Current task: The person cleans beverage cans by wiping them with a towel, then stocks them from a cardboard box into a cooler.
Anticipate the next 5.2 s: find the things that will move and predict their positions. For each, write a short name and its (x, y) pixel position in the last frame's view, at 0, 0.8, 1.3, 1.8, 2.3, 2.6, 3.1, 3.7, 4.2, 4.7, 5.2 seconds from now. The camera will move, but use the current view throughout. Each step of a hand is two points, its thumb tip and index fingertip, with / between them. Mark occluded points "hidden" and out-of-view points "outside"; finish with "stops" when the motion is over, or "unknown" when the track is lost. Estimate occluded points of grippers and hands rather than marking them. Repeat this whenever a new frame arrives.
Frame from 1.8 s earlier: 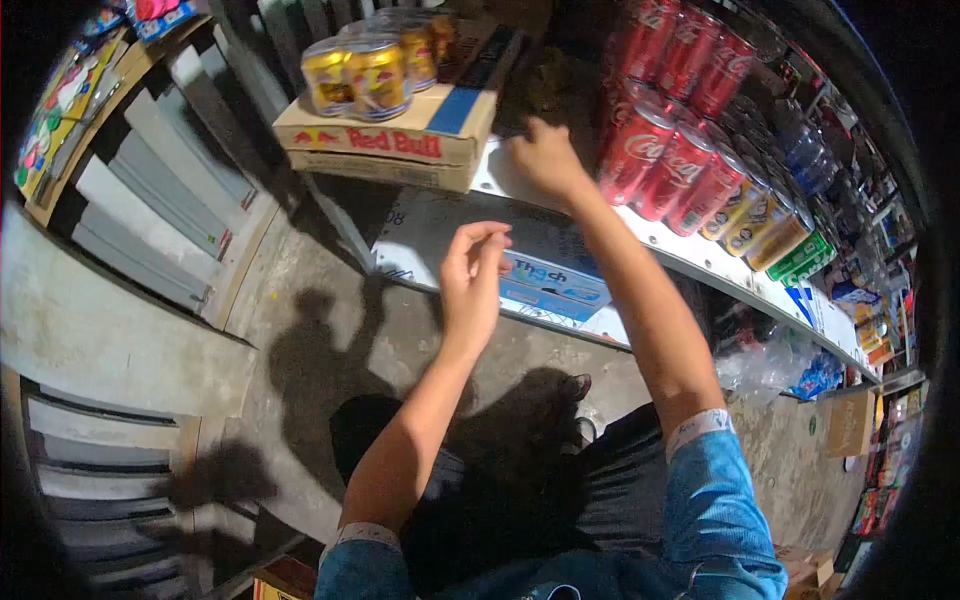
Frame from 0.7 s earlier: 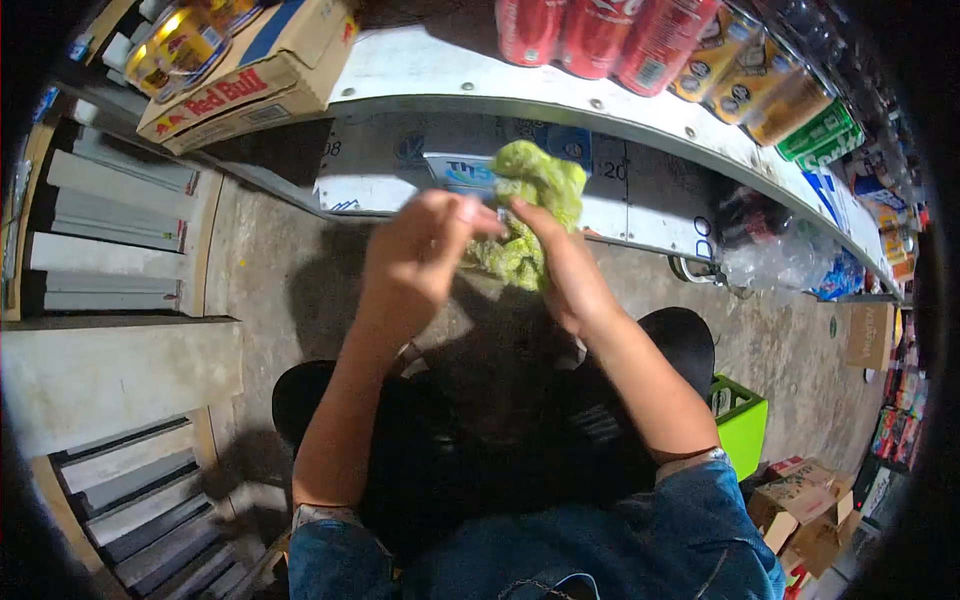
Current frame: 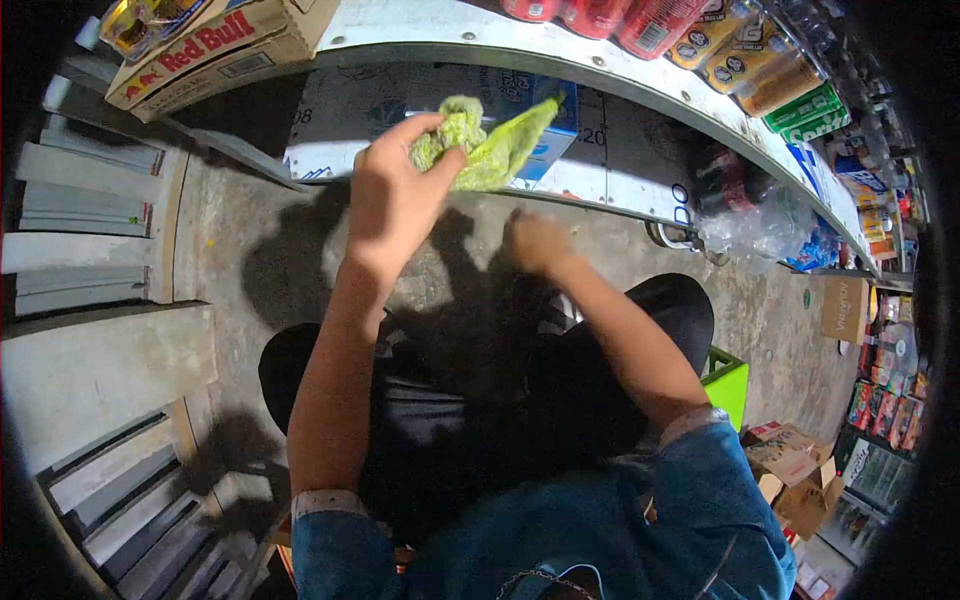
green towel: (483, 145) (408, 119) (520, 137) (545, 141) (491, 130) (486, 139) (453, 160) (568, 108) (558, 107) outside outside
six-pack of gold Red Bull cans: (150, 18) (150, 18) (150, 18) (150, 18) (150, 18) (150, 18) outside outside outside (363, 1) (374, 12)
dark patterned cloth: (525, 297) (590, 275) (589, 242) (587, 209) (585, 176) stops
left hand: (457, 149)/(440, 121) (393, 127)/(377, 104) (502, 142)/(492, 120) (529, 153)/(521, 131) (461, 126)/(450, 107) (346, 103)/(311, 59) unknown
right hand: (509, 243)/(517, 227) (629, 239)/(636, 247) (544, 212)/(560, 134) (514, 213)/(523, 159) (481, 165)/(484, 137) (477, 153)/(474, 133) (443, 184)/(448, 144) (551, 121)/(567, 89) (554, 98)/(593, 62) (517, 27)/outside (342, 61)/outside

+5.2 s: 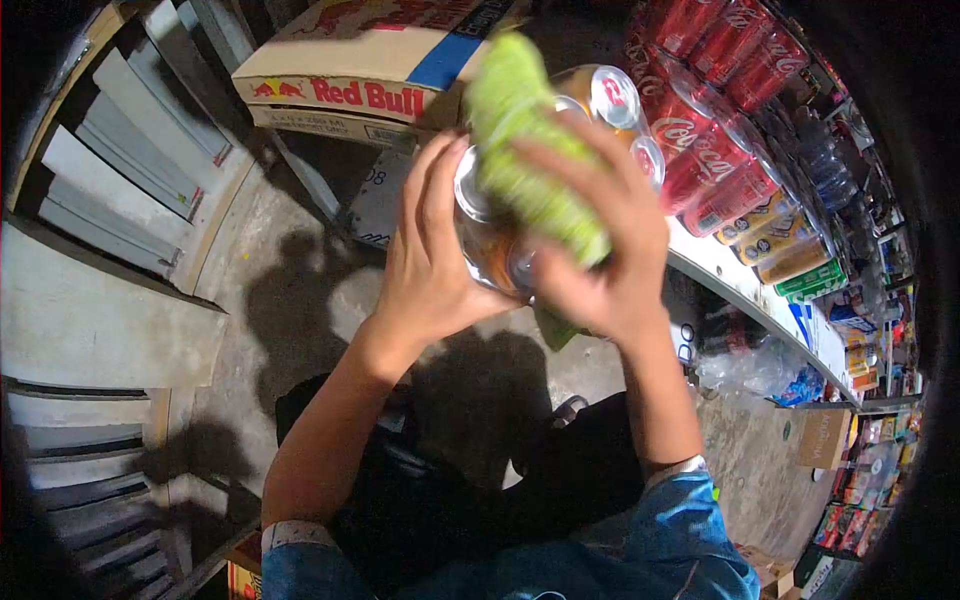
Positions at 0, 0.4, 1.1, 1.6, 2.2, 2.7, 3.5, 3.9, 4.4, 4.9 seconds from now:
green towel: (533, 157) (633, 149) (497, 234) (567, 179) (621, 169) (597, 194) (634, 182) (631, 170) (596, 148) (619, 148)
six-pack of gold Red Bull cans: (547, 172) (537, 193) (554, 163) (529, 206) (506, 170) (509, 180) (514, 170) (505, 164) (492, 145) (519, 147)
left hand: (536, 277)/(459, 138) (533, 287)/(470, 150) (516, 311)/(503, 192) (525, 285)/(473, 155) (525, 252)/(435, 127) (520, 206)/(430, 132) (454, 182)/(457, 158) (429, 179)/(465, 161) (430, 168)/(426, 142) (500, 210)/(446, 130)
right hand: (541, 229)/(523, 154) (612, 152)/(626, 125) (529, 276)/(513, 238) (572, 214)/(563, 175) (572, 214)/(615, 170) (563, 231)/(600, 178) (618, 157)/(617, 101) (633, 141)/(646, 95) (577, 152)/(589, 97) (577, 164)/(613, 115)

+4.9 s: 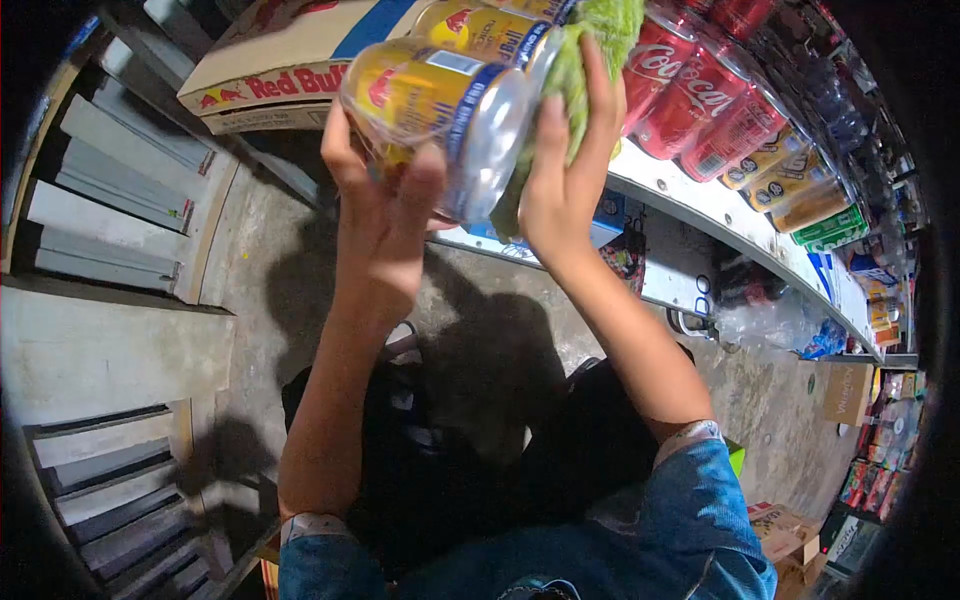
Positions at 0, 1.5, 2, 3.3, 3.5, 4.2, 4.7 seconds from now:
green towel: (578, 82) (511, 57) (438, 114) (578, 94) (610, 89) (643, 257) (697, 5)
six-pack of gold Red Bull cans: (458, 102) (463, 111) (497, 61) (474, 103) (493, 98) (498, 200) (410, 121)
left hand: (434, 178)/(367, 100) (512, 183)/(369, 54) (499, 193)/(363, 57) (492, 194)/(369, 66) (518, 208)/(390, 59) (371, 252)/(322, 196) (202, 221)/(276, 129)
right hand: (529, 109)/(562, 45) (505, 157)/(496, 54) (458, 257)/(409, 200) (533, 188)/(531, 137) (605, 117)/(607, 58) (675, 87)/(605, 59) (711, 266)/(626, 11)

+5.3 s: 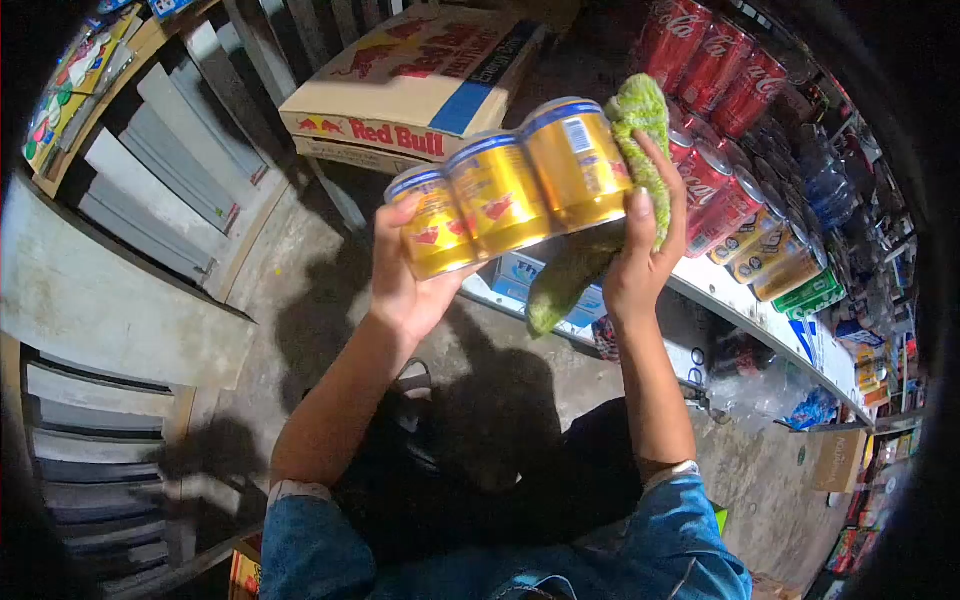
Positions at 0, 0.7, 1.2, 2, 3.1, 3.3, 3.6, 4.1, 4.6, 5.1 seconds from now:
green towel: (638, 165) (636, 187) (628, 169) (618, 156) (650, 126) (687, 144) (708, 134) (638, 151) (603, 147) (556, 159)
six-pack of gold Red Bull cans: (507, 187) (526, 197) (501, 196) (521, 188) (566, 162) (569, 173) (598, 167) (556, 146) (515, 153) (506, 175)
left hand: (402, 195)/(465, 178) (513, 269)/(444, 167) (510, 253)/(433, 157) (553, 258)/(431, 134) (584, 217)/(544, 95) (580, 228)/(534, 119) (573, 243)/(534, 133) (541, 219)/(510, 123) (545, 213)/(470, 115) (528, 252)/(455, 178)
right hand: (633, 191)/(640, 140) (624, 186)/(640, 154) (622, 180)/(623, 144) (601, 204)/(594, 145) (637, 184)/(614, 125) (670, 184)/(661, 133) (735, 161)/(719, 121) (593, 201)/(599, 163) (595, 155)/(588, 122) (553, 138)/(531, 109)

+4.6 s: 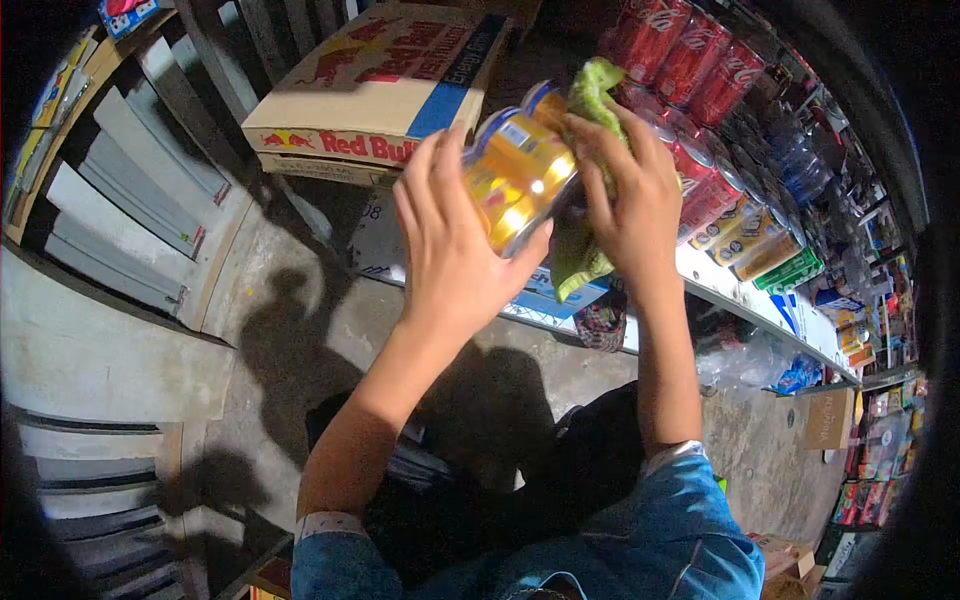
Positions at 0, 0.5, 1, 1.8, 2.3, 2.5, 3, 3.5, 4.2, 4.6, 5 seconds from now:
green towel: (593, 150) (556, 167) (541, 175) (558, 315) (572, 309) (572, 307) (564, 300) (550, 307) (650, 247) (725, 150) (734, 155)
six-pack of gold Red Bull cans: (518, 168) (504, 185) (516, 186) (534, 161) (532, 168) (528, 165) (547, 93) (557, 76) (533, 71) stops
left hand: (536, 220)/(459, 124) (517, 258)/(436, 188) (522, 249)/(441, 188) (553, 239)/(462, 143) (538, 249)/(478, 150) (545, 269)/(547, 184) (567, 145)/(562, 103) (589, 134)/(575, 108) (529, 270)/(548, 255) (315, 197)/(340, 186) (298, 196)/(331, 186)
right hand: (584, 159)/(577, 125) (546, 145)/(519, 114) (494, 169)/(469, 138) (599, 274)/(589, 249) (619, 291)/(611, 269) (622, 295)/(620, 272) (608, 287)/(606, 266) (589, 288)/(584, 267) (624, 302)/(665, 261) (673, 118)/(702, 59) (398, 171)/(385, 116)

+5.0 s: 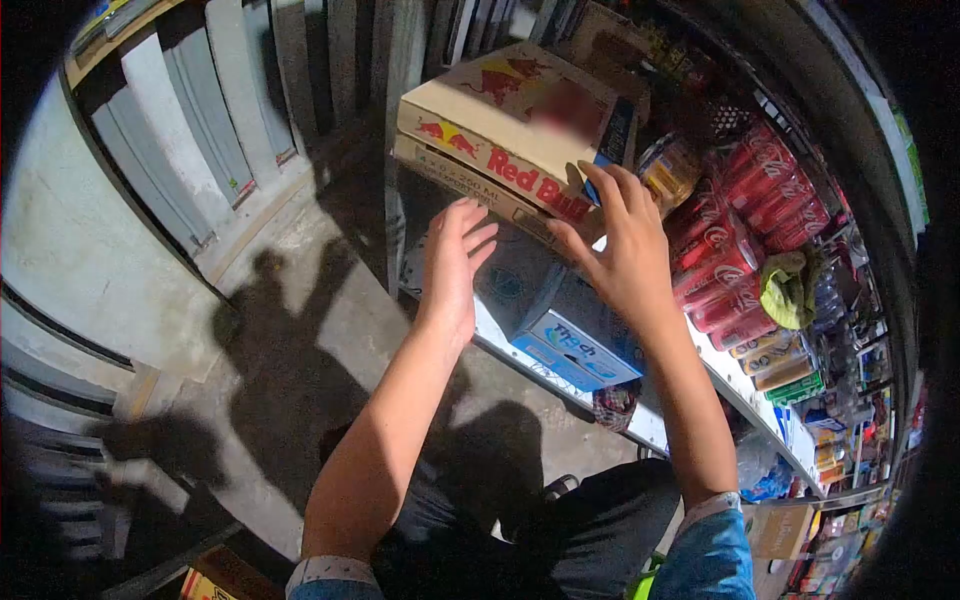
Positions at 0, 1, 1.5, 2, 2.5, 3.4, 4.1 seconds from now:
Red Bull cardboard box: (518, 135) (522, 143) (520, 144) (520, 158) (527, 170) (551, 238) (600, 356)
left hand: (460, 199)/(470, 202) (385, 174)/(420, 171) (341, 173)/(409, 155) (324, 213)/(403, 206) (340, 186)/(401, 196) (356, 194)/(416, 205) (433, 179)/(501, 196)
right hand: (571, 222)/(588, 171) (556, 187)/(585, 146) (567, 175)/(576, 164) (602, 219)/(604, 204) (603, 277)/(550, 290) (645, 379)/(586, 357) (751, 453)/(734, 441)

